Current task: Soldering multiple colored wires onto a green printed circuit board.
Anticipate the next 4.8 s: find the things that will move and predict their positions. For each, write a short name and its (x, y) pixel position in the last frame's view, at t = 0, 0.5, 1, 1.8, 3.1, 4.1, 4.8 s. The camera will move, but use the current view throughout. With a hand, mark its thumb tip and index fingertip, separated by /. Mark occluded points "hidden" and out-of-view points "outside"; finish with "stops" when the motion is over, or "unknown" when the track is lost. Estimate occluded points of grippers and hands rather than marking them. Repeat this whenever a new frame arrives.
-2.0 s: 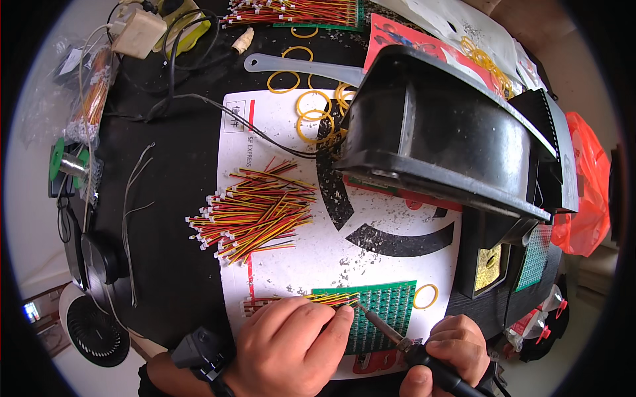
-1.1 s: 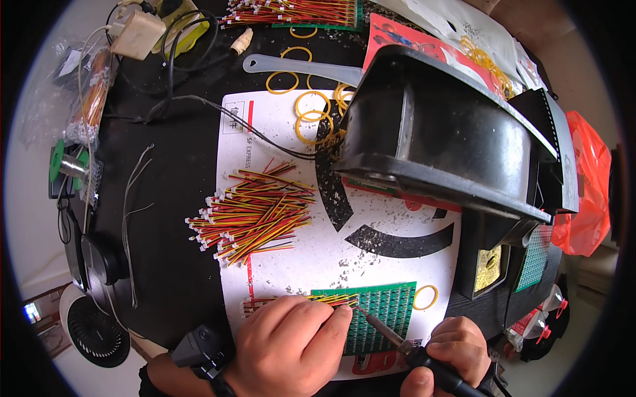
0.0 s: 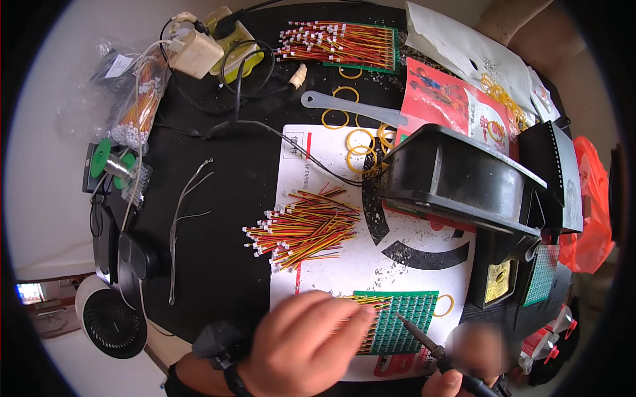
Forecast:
black-handled soldering iron: (444, 361) (447, 360) (443, 360) (443, 357) (436, 352) (432, 351) (437, 352)
red, yellow and black connector wire: hidden (290, 260) (290, 268) (324, 332) (371, 311) stops
left hand: (347, 319)/(360, 309) (276, 274)/(272, 270) (269, 283)/(274, 275) (352, 347)/(356, 333) (363, 329)/(380, 315) (363, 327)/(380, 312) (370, 331)/(377, 320)
right hand: (445, 374)/(464, 354) (449, 371)/(470, 348) (439, 373)/(462, 349) (438, 374)/(464, 350) (432, 366)/(454, 349) (427, 365)/(449, 345) (432, 366)/(455, 346)

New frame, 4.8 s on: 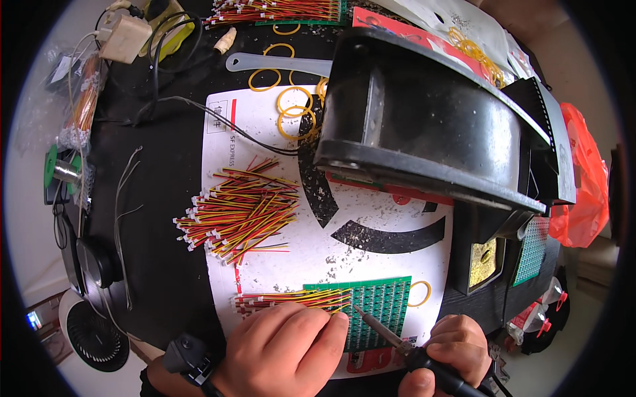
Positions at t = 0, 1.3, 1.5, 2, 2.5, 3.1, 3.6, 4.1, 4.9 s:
red, yellow and black connector wire: hidden hidden hidden hidden hidden hidden (244, 252) (237, 267) (317, 366)
left hand: (331, 332)/(338, 320) (329, 327)/(341, 312) (327, 328)/(339, 313) (328, 326)/(334, 318) (327, 327)/(334, 313) (330, 325)/(335, 313) (228, 274)/(228, 261) (220, 279)/(215, 275) (326, 344)/(329, 338)

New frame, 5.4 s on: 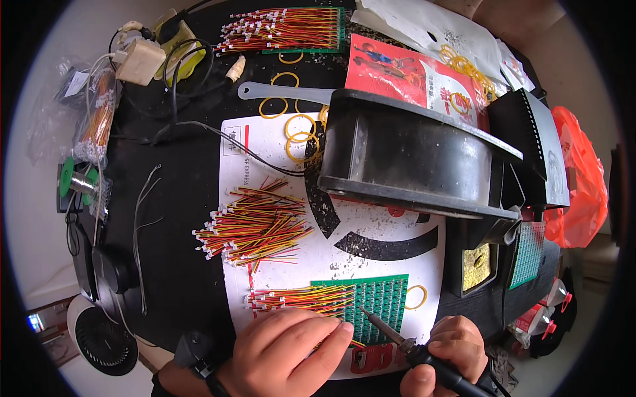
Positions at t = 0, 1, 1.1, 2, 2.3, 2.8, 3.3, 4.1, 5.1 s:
red, yellow and black connector wire: (348, 341) (336, 307) stops
left hand: (339, 340)/(346, 329) (332, 323)/(342, 311) (329, 323)/(343, 312) (332, 326)/(338, 315) stops
right hand: (414, 367)/(435, 351) (395, 369)/(426, 349) (392, 370)/(425, 348) (397, 374)/(431, 349) (392, 372)/(424, 350) (390, 368)/(424, 348) (403, 369)/(432, 347) (394, 371)/(424, 348) (401, 363)/(428, 343)

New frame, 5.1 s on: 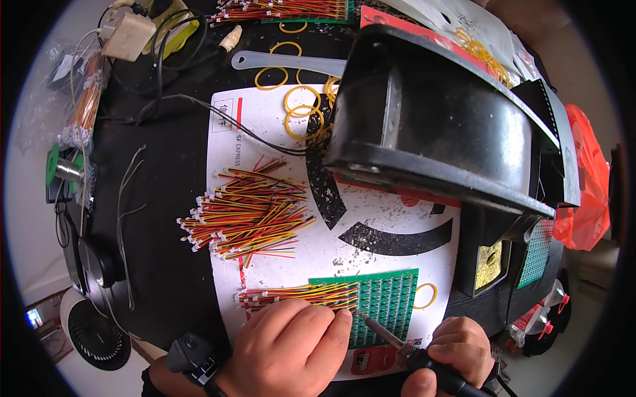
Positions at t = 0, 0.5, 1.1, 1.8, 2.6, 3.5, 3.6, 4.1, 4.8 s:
black-handled soldering iron: (416, 359) (425, 369) (433, 362) (430, 364) (455, 380) (429, 361) (429, 362) (420, 358) (417, 357)
red, yellow and black connector wire: hidden hidden (255, 258) (284, 305) (314, 354) (340, 317) (338, 314) (338, 307) (338, 307)
left hand: (335, 332)/(342, 318) (332, 328)/(340, 313) (249, 272)/(240, 266) (257, 359)/(280, 363) (325, 344)/(338, 341) (337, 336)/(347, 327) (334, 330)/(344, 319) stops
right hand: (408, 370)/(437, 348) (426, 386)/(452, 359) (436, 378)/(454, 351) (427, 380)/(452, 352) outside/(478, 366) (424, 379)/(453, 353) (424, 379)/(453, 353) (416, 375)/(440, 352) (413, 374)/(440, 351)

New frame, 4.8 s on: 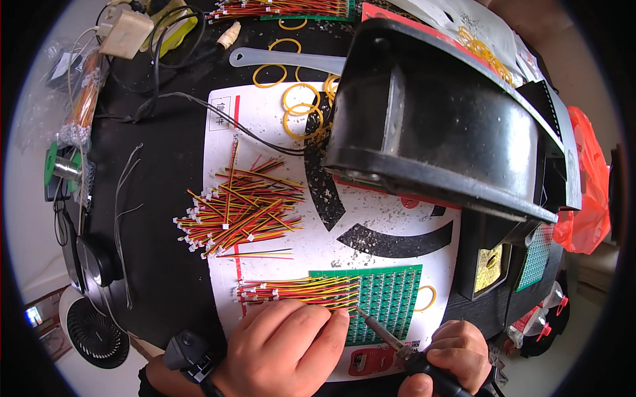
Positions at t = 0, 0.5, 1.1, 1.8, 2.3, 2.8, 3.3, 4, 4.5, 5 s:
black-handled soldering iron: (415, 361) (422, 364) (419, 363) (416, 362) (423, 366) (418, 364) (426, 370) (416, 362) (424, 368) (429, 372)
red, yellow and black connector wire: (336, 310) (335, 310) (336, 323) (336, 316) (338, 314) (337, 315) (337, 311) (336, 311) (335, 312) hidden
left hand: (329, 331)/(340, 318) (329, 333)/(338, 317) (336, 341)/(341, 330) (338, 340)/(342, 324) (339, 340)/(342, 323) (337, 335)/(341, 324) (334, 334)/(341, 321) (334, 332)/(343, 319) (335, 333)/(342, 320) (312, 328)/(324, 319)

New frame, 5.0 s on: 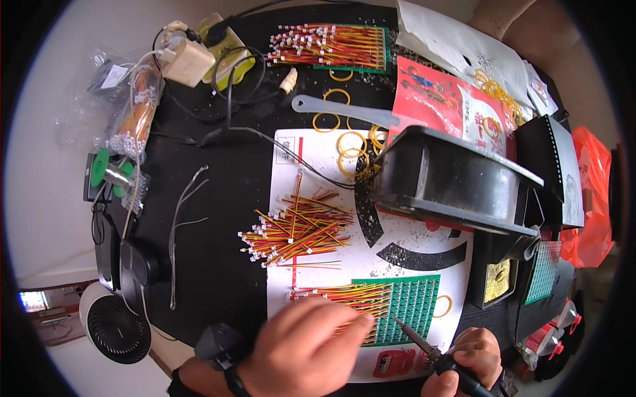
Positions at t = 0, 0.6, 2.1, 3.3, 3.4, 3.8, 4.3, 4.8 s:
black-handled soldering iron: (443, 363) (443, 365) (442, 363) (432, 358) (431, 358) (437, 361) (433, 360) (431, 360)
red, yellow and black connector wire: hidden (273, 236) (372, 351) (369, 317) stops
left hand: (350, 324)/(361, 315) (260, 243)/(258, 247) (363, 348)/(371, 343) (363, 335)/(373, 322) (364, 335)/(373, 322) (364, 334)/(374, 323) stops
right hand: (445, 374)/(467, 353) (446, 370)/(461, 358) (436, 374)/(459, 356) (428, 370)/(449, 353) (427, 370)/(448, 353) (431, 377)/(455, 355) (430, 373)/(452, 353) (427, 373)/(449, 352)

